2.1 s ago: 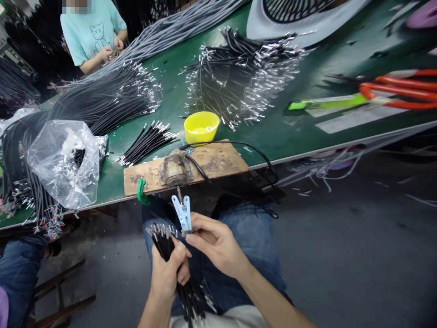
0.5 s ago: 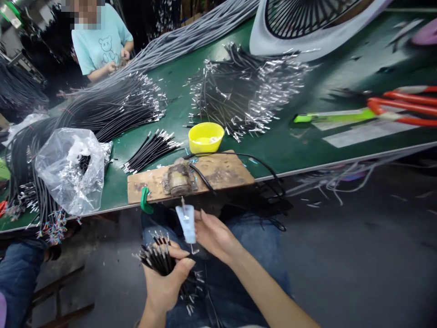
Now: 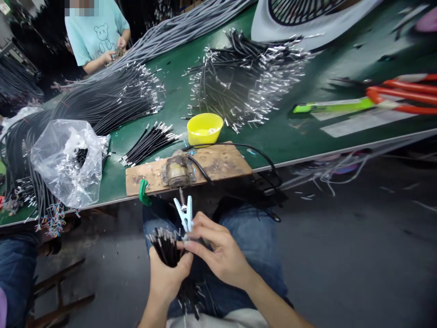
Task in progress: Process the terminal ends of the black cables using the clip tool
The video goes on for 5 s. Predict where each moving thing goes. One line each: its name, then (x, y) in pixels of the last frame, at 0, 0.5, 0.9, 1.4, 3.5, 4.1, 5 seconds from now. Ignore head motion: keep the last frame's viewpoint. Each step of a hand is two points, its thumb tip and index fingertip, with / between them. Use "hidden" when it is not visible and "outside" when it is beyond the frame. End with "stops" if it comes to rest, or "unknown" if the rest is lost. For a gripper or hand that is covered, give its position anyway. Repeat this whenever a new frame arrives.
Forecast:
bundle of black cables: (175, 266) (176, 269) (180, 267) (168, 255) (181, 265) (175, 261) (178, 261)
left hand: (187, 250)/(181, 248) (184, 244)/(188, 256) (197, 250)/(187, 256) (193, 245)/(187, 247) (190, 249)/(185, 253) (186, 244)/(181, 246) (189, 243)/(190, 255)
right hand: (183, 237)/(183, 247) (193, 233)/(183, 235) (194, 232)/(190, 241) (194, 228)/(190, 233) (186, 234)/(186, 248) (184, 230)/(187, 245) (193, 234)/(190, 244)

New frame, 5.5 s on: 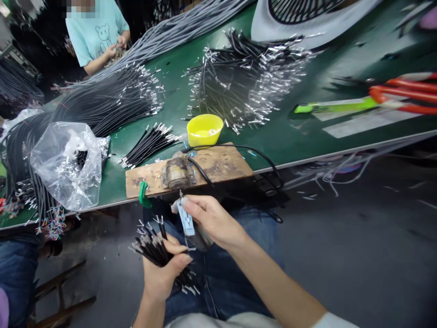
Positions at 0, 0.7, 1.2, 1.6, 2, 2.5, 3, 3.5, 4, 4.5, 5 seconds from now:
bundle of black cables: (164, 258) (168, 262) (174, 270) (176, 271) (176, 268) (172, 263) (164, 256) (168, 264) (174, 268) (178, 269) (181, 268)
small grey metal blade: (175, 207) (202, 224) (191, 241) (187, 241) (184, 233) (180, 222) (175, 209) (197, 211) hidden hidden hidden
left hand: (188, 252)/(184, 252) (186, 249)/(187, 243) (183, 249)/(183, 255) (182, 249)/(186, 258) (189, 252)/(187, 264) (190, 249)/(186, 252) (185, 246)/(175, 245) (188, 250)/(179, 249) (191, 250)/(187, 254) (185, 245)/(190, 258) (195, 250)/(190, 261)
right hand: (185, 201)/(177, 215) (202, 222)/(200, 228) (187, 237)/(195, 253) (190, 237)/(188, 251) (188, 239)/(185, 244) (187, 238)/(183, 240) (183, 201)/(176, 219) (200, 210)/(194, 217) (184, 237)/(185, 251) (190, 235)/(184, 244) (190, 231)/(190, 240)

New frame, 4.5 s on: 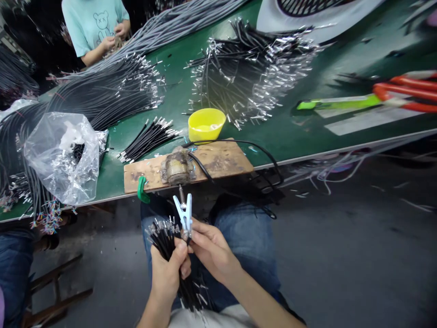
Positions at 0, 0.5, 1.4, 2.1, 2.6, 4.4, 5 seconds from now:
bundle of black cables: (175, 262) (178, 261) (177, 263) (161, 253) (163, 250) hidden (163, 253)
small grey metal blade: hidden hidden hidden (169, 200) hidden (195, 232) hidden
left hand: (183, 239)/(187, 252) (193, 244)/(187, 255) (192, 246)/(185, 257) (186, 248)/(181, 249) (186, 242)/(182, 244) unknown
right hand: (188, 229)/(182, 238) (188, 225)/(187, 234) (186, 229)/(188, 240) (190, 196)/(177, 208) (200, 194)/(182, 207) (194, 230)/(191, 238) (185, 194)/(181, 209)

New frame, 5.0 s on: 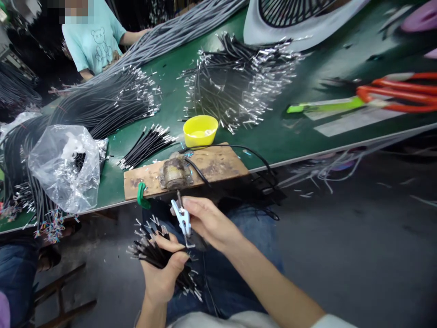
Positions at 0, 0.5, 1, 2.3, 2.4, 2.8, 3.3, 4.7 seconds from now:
bundle of black cables: (164, 259) (166, 255) (167, 261) (178, 270) (178, 269) (181, 270) (173, 261) (174, 270)
small grey metal blade: hidden hidden (195, 211) hidden hidden hidden hidden (194, 239)
left hand: (183, 248)/(180, 248) (184, 241)/(182, 246) (184, 248)/(179, 251) (182, 241)/(183, 251) (184, 241)/(184, 250) (192, 245)/(186, 251) (190, 252)/(189, 253) (181, 244)/(182, 252)
right hand: (181, 199)/(179, 214) (182, 201)/(172, 209) (197, 211)/(190, 215) (193, 230)/(187, 232) (188, 235)/(188, 237) (191, 231)/(195, 244) (198, 235)/(192, 241) (195, 238)/(195, 248)

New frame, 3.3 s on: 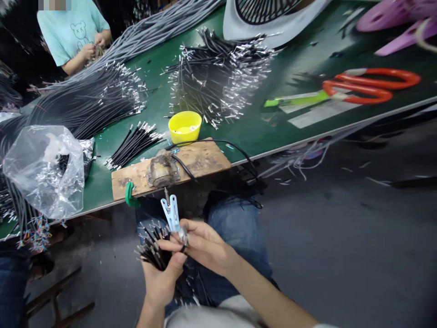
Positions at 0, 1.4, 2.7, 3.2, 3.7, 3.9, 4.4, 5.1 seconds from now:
bundle of black cables: (164, 261) (165, 269) (150, 253) (175, 272) (172, 271) (170, 266) (168, 268) (154, 261)
left hand: (180, 250)/(179, 251) (171, 243)/(173, 250) (175, 239)/(173, 245) (190, 255)/(181, 249) (181, 249)/(178, 250) (177, 246)/(181, 253) (179, 245)/(173, 252) (177, 251)/(171, 252)
right hand: (186, 233)/(181, 239) (183, 236)/(184, 246) (178, 193)/(166, 213) (173, 241)/(176, 239) (181, 235)/(182, 251) (180, 235)/(178, 249) (178, 229)/(179, 240) (174, 208)/(168, 219)

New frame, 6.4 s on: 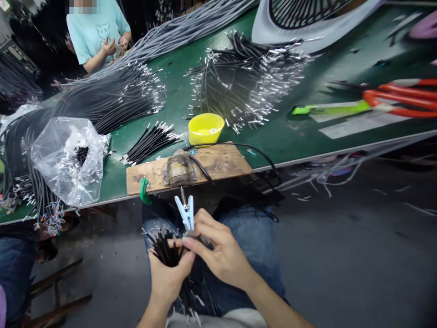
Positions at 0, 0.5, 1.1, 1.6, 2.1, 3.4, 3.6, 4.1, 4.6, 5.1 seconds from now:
bundle of black cables: (172, 264) (176, 266) (176, 266) (165, 258) (167, 253) (174, 266) (176, 267) (168, 260) (168, 260) (168, 253)
small grey metal blade: (192, 235) (194, 233) (196, 231) (185, 218) (174, 205) hidden hidden hidden hidden hidden
left hand: (191, 247)/(188, 249) (182, 241)/(189, 257) (188, 240)/(189, 248) (191, 247)/(185, 251) (188, 236)/(184, 243) (181, 239)/(185, 253) (187, 242)/(182, 256) (184, 241)/(183, 246) (188, 241)/(183, 250) (190, 246)/(187, 249)
right hand: (183, 234)/(185, 246) (191, 228)/(184, 234) (195, 232)/(191, 240) (192, 204)/(184, 213) (193, 193)/(174, 204) (190, 227)/(183, 231) (186, 230)/(189, 240) (191, 229)/(188, 236) (191, 228)/(187, 234) (191, 217)/(194, 228)

